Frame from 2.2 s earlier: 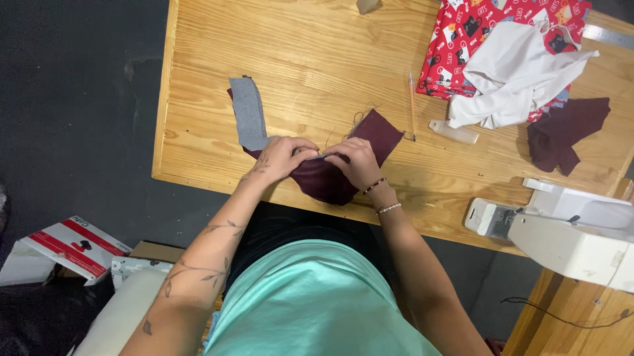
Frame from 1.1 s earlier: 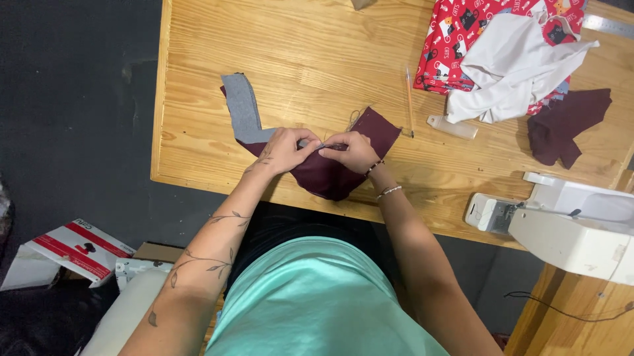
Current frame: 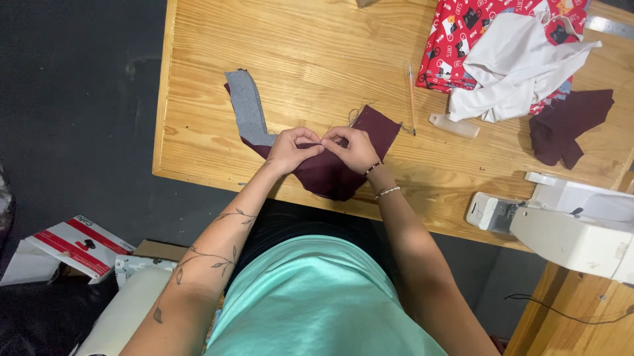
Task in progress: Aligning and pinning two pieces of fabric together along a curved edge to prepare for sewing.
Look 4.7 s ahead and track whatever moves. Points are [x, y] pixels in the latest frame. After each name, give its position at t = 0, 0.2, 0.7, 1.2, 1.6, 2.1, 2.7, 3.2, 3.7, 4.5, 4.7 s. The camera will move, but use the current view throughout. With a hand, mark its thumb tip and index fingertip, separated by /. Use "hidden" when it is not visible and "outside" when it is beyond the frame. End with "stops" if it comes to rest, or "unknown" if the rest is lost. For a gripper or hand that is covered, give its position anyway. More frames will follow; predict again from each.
maroon and gray layered fabric piece: [324, 171] [325, 171] [324, 171] [324, 171] [323, 171] [323, 172] [324, 173] [326, 173] [328, 176] [311, 172] [307, 171]
left hand: [321, 151]/[321, 140] [323, 151]/[324, 139] [322, 149]/[324, 141] [320, 148]/[321, 141] [320, 149]/[320, 141] [320, 149]/[320, 141] [324, 151]/[323, 142] [322, 159]/[320, 140] [321, 161]/[310, 145] [299, 164]/[294, 145] [293, 162]/[284, 140]
right hand: [323, 143]/[321, 140] [323, 141]/[321, 139] [329, 133]/[327, 133] [326, 139]/[328, 138] [329, 139]/[331, 139] [325, 141]/[327, 141] [323, 142]/[324, 141] [325, 140]/[324, 139] [326, 150]/[325, 151] [311, 155]/[312, 134] [295, 156]/[297, 137]

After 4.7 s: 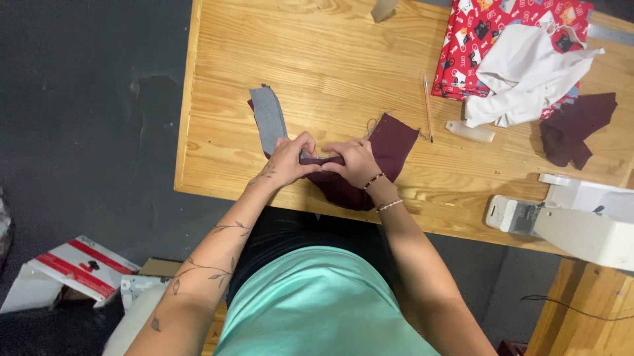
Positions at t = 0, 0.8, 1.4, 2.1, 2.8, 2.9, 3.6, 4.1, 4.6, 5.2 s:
right hand: [322, 167]/[322, 149] [320, 171]/[320, 161] [317, 172]/[318, 163] [326, 172]/[326, 150] [330, 168]/[326, 155] [328, 171]/[326, 156] [325, 158]/[322, 156] [324, 167]/[326, 158] [323, 161]/[324, 159] [322, 159]/[320, 157]

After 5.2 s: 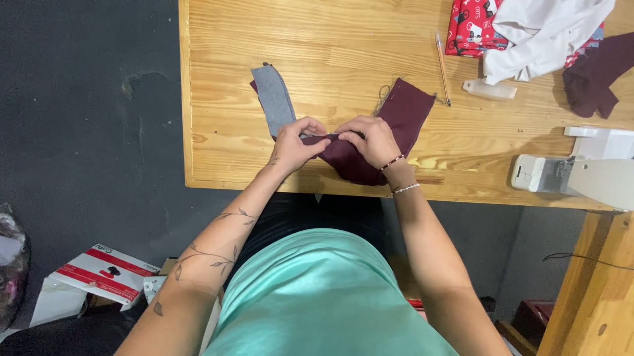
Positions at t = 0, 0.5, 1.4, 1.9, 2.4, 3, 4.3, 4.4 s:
left hand: [329, 143]/[327, 131] [337, 142]/[335, 130] [336, 146]/[335, 133] [336, 146]/[336, 138] [336, 142]/[337, 140] [337, 130]/[339, 132] [337, 134]/[333, 132] [337, 134]/[334, 132]
right hand: [338, 135]/[335, 133] [340, 144]/[339, 124] [344, 142]/[342, 135] [345, 142]/[344, 140] [344, 144]/[343, 140] [344, 138]/[343, 133] outside outside

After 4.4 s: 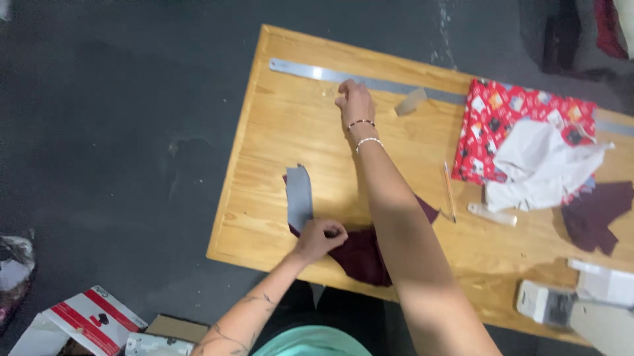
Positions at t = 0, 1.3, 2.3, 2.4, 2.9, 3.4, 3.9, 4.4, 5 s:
maroon and gray layered fabric piece: [358, 252] [360, 261] [355, 264] [355, 265] [359, 264] [365, 264] [367, 267] [363, 266] [359, 266]
left hand: [350, 237]/[348, 234] [347, 240]/[346, 235] [348, 238]/[345, 233] [349, 239]/[346, 234] [349, 244]/[342, 229] [353, 249]/[339, 236] [354, 252]/[347, 233] [340, 247]/[339, 238] [336, 253]/[331, 244]
right hand: [337, 103]/[341, 94] [355, 238]/[354, 233] [350, 239]/[346, 239] [347, 239]/[344, 240] [349, 229]/[346, 223] [349, 231]/[345, 225] [352, 246]/[346, 228] [349, 251]/[345, 235] [342, 247]/[342, 242]

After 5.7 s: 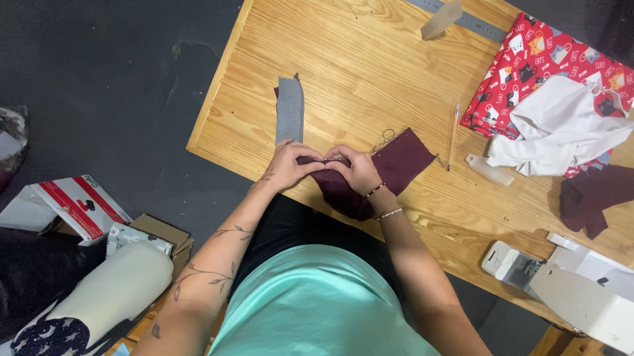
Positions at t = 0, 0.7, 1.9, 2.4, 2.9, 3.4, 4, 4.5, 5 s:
right hand: [325, 165]/[325, 156] [333, 150]/[332, 149] [325, 166]/[325, 159] [326, 165]/[326, 159] [327, 167]/[326, 160] [336, 144]/[344, 139] [327, 140]/[330, 132] [320, 154]/[321, 153] [315, 161]/[314, 159]

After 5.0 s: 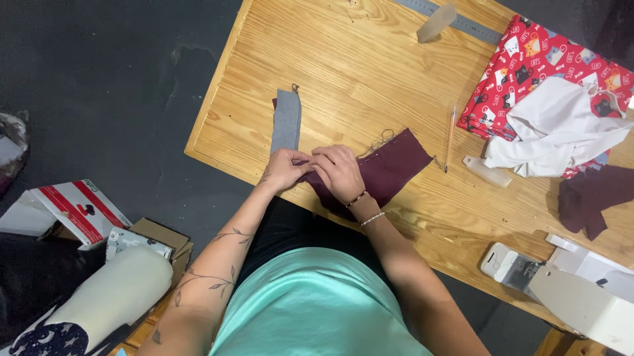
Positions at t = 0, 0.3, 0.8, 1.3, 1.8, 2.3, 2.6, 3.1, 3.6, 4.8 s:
maroon and gray layered fabric piece: [326, 194] [326, 192] [328, 188] [332, 190] [336, 196] [346, 199] [356, 200] [362, 197] [361, 188] [370, 185]
left hand: [316, 166]/[315, 160] [318, 166]/[314, 160] [321, 165]/[318, 158] [318, 177]/[320, 166] [322, 177]/[324, 165] [316, 181]/[318, 168] [313, 183]/[317, 172] [309, 199]/[312, 174] [262, 152]/[257, 146] [265, 153]/[259, 134]
right hand: [313, 163]/[311, 162] [316, 164]/[315, 165] [321, 157]/[316, 155] [320, 159]/[318, 156] [319, 177]/[318, 154] [334, 184]/[333, 175] [350, 189]/[349, 177] [357, 182]/[358, 173] [354, 171]/[360, 165] [309, 153]/[312, 140]

